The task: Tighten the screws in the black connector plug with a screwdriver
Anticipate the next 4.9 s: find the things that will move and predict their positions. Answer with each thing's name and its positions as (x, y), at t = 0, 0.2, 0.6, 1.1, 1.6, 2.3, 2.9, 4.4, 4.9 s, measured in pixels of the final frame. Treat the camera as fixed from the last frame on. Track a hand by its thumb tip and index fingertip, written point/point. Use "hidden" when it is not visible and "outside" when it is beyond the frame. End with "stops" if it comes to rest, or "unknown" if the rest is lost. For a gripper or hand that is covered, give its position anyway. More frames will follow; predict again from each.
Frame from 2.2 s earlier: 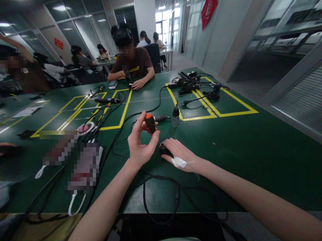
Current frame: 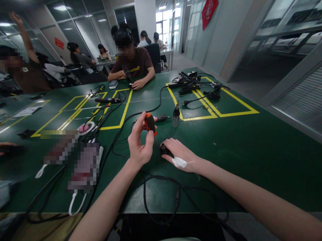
orange and black screwdriver: (151, 128) (151, 128) (151, 128) (151, 127) (151, 128) (150, 128) (151, 132) (160, 129) (160, 128)
left hand: (153, 132)/(145, 113) (157, 131)/(144, 112) (155, 131)/(142, 111) (157, 130)/(144, 111) (157, 132)/(144, 112) (157, 131)/(149, 113) (159, 134)/(161, 121) (171, 140)/(158, 137) (171, 141)/(163, 130)

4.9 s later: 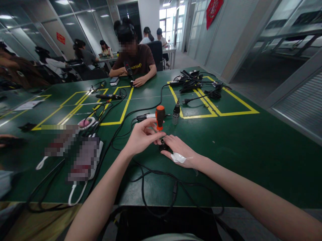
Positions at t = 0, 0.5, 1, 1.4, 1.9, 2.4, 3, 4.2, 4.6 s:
orange and black screwdriver: (160, 124) (157, 123) (153, 119) (151, 120) stops
left hand: (170, 136)/(163, 126) (166, 128)/(164, 129) (158, 125)/(145, 98) (159, 124)/(147, 102) (160, 125)/(148, 104) (158, 125)/(149, 105) (153, 124)/(147, 107) (154, 125)/(147, 106) (155, 124)/(147, 104)

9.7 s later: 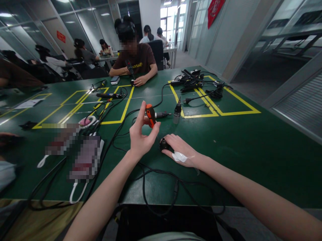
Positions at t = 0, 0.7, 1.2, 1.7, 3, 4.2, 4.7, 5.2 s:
left hand: (158, 123)/(145, 101) (156, 125)/(156, 111) (156, 125)/(145, 103) (159, 126)/(146, 101) (161, 128)/(165, 117) (157, 126)/(157, 114) (161, 125)/(151, 106) (160, 126)/(149, 106)

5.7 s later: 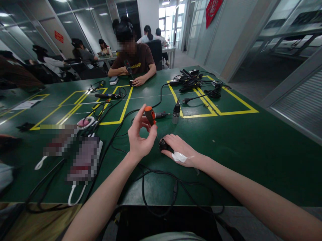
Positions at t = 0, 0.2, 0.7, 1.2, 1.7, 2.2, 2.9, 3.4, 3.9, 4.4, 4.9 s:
left hand: (155, 125)/(146, 107) (157, 126)/(147, 108) (156, 126)/(154, 113) (155, 125)/(145, 105) (156, 126)/(150, 107) (156, 125)/(147, 105) (157, 125)/(146, 105) (160, 126)/(145, 103) (155, 125)/(140, 103) (158, 125)/(139, 103) (155, 125)/(145, 104)

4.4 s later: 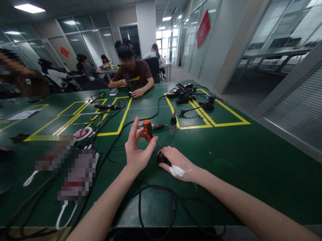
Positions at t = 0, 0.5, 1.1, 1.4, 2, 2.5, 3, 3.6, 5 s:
left hand: (156, 138)/(138, 117) (153, 138)/(144, 118) (154, 138)/(148, 121) (152, 137)/(154, 127) (155, 137)/(143, 118) (152, 136)/(143, 116) (156, 138)/(153, 123) (156, 138)/(143, 117) (153, 137)/(143, 118)

